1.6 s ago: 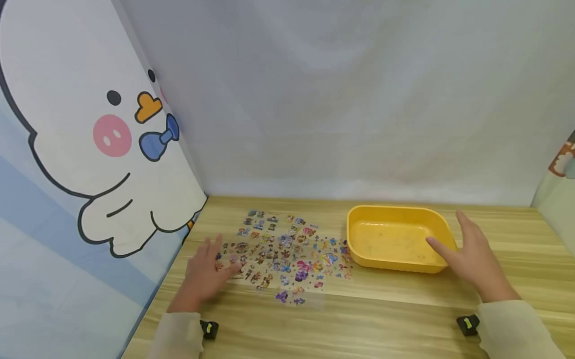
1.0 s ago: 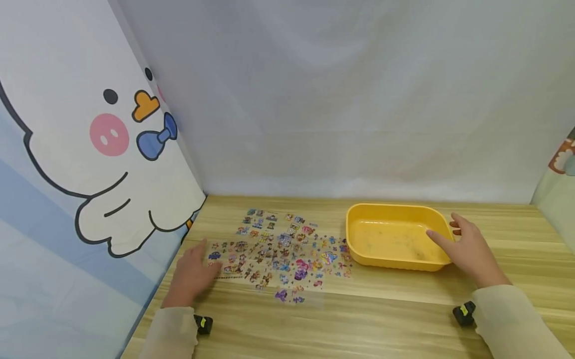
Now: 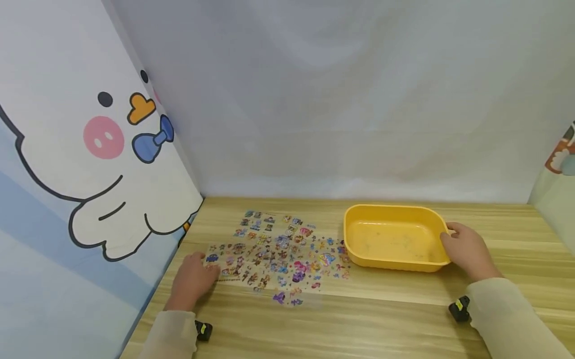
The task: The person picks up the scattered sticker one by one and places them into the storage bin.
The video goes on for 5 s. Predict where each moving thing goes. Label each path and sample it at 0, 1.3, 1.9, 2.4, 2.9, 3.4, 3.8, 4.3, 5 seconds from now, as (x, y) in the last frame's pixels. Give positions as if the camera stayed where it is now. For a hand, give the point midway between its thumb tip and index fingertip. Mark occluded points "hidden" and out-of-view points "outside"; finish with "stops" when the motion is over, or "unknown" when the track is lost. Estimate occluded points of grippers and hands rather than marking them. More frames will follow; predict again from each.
clear sticker sheet with blue and pink cartoons and stars: (226, 260) (226, 261) (226, 260) (227, 261) (225, 256) (224, 251) (227, 248) (239, 246) (276, 237)
left hand: (213, 255) (213, 272) (211, 270) (213, 270) (214, 267) (217, 259) (220, 255) (232, 251) (266, 247)

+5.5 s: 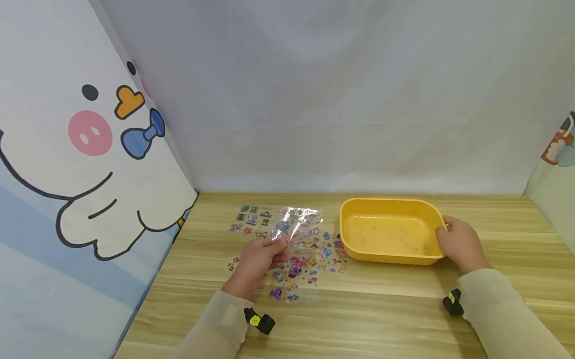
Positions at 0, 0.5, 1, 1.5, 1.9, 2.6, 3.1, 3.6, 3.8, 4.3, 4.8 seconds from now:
clear sticker sheet with blue and pink cartoons and stars: (296, 229) (320, 221) (350, 211) (371, 205) (382, 212) (383, 225) (371, 228) (389, 234) stops
left hand: (283, 239) (305, 231) (332, 220) (352, 214) (361, 219) (367, 233) (353, 225) (339, 224) (336, 220) (311, 220) (280, 210)

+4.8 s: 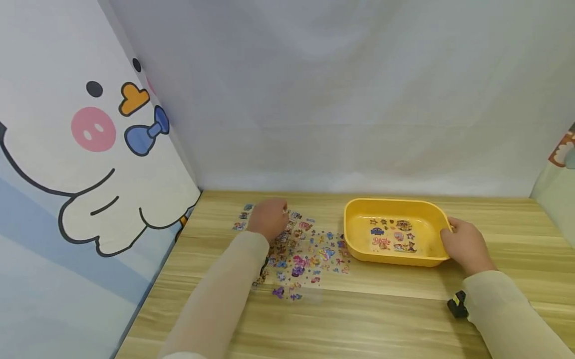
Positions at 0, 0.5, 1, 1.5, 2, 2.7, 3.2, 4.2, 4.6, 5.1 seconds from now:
left hand: (283, 210) (255, 200) (255, 206) (252, 208) (250, 212) (249, 212) (245, 216) (240, 210) stops

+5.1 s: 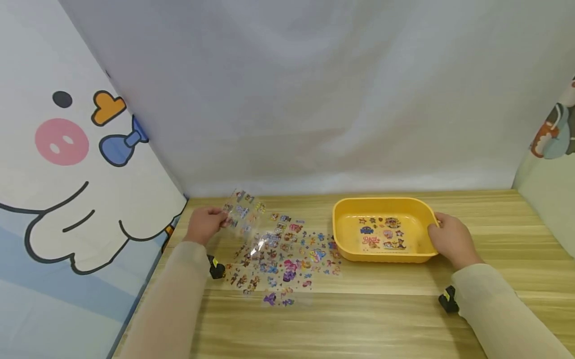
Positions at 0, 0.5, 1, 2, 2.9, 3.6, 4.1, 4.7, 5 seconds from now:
clear sticker sheet with rows of blue-gray cartoons: (243, 214) (234, 213) (230, 210) (279, 224) (334, 220) (368, 202) (377, 204) (381, 211) (381, 221)
left hand: (227, 212) (221, 217) (223, 219) (267, 233) (316, 229) (351, 210) (360, 209) (368, 215) (364, 213)
right hand: (421, 216) (421, 216) (422, 216) (421, 216) (422, 216) (415, 201) stops

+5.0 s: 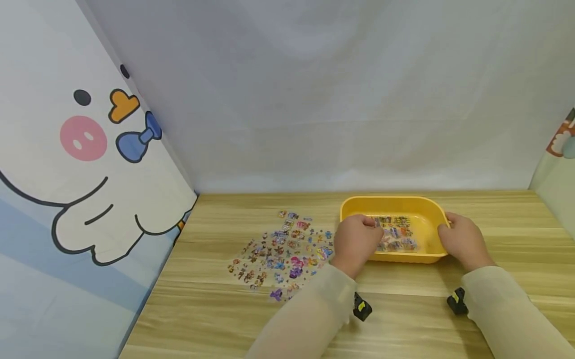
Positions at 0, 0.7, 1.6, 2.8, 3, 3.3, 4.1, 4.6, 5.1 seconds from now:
left hand: (371, 226) (359, 226) (275, 236) (236, 256) (236, 259) (234, 261) stops

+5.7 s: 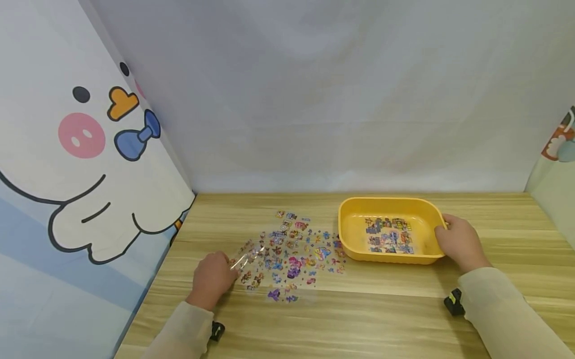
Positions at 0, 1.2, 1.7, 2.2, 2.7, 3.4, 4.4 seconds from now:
clear sticker sheet with brown cartoons: (251, 262) (237, 247) (240, 234) (255, 235) (270, 234) (299, 232) (351, 219)
left hand: (233, 265) (223, 254) (224, 242) (240, 245) (257, 245) (286, 245) (332, 230)

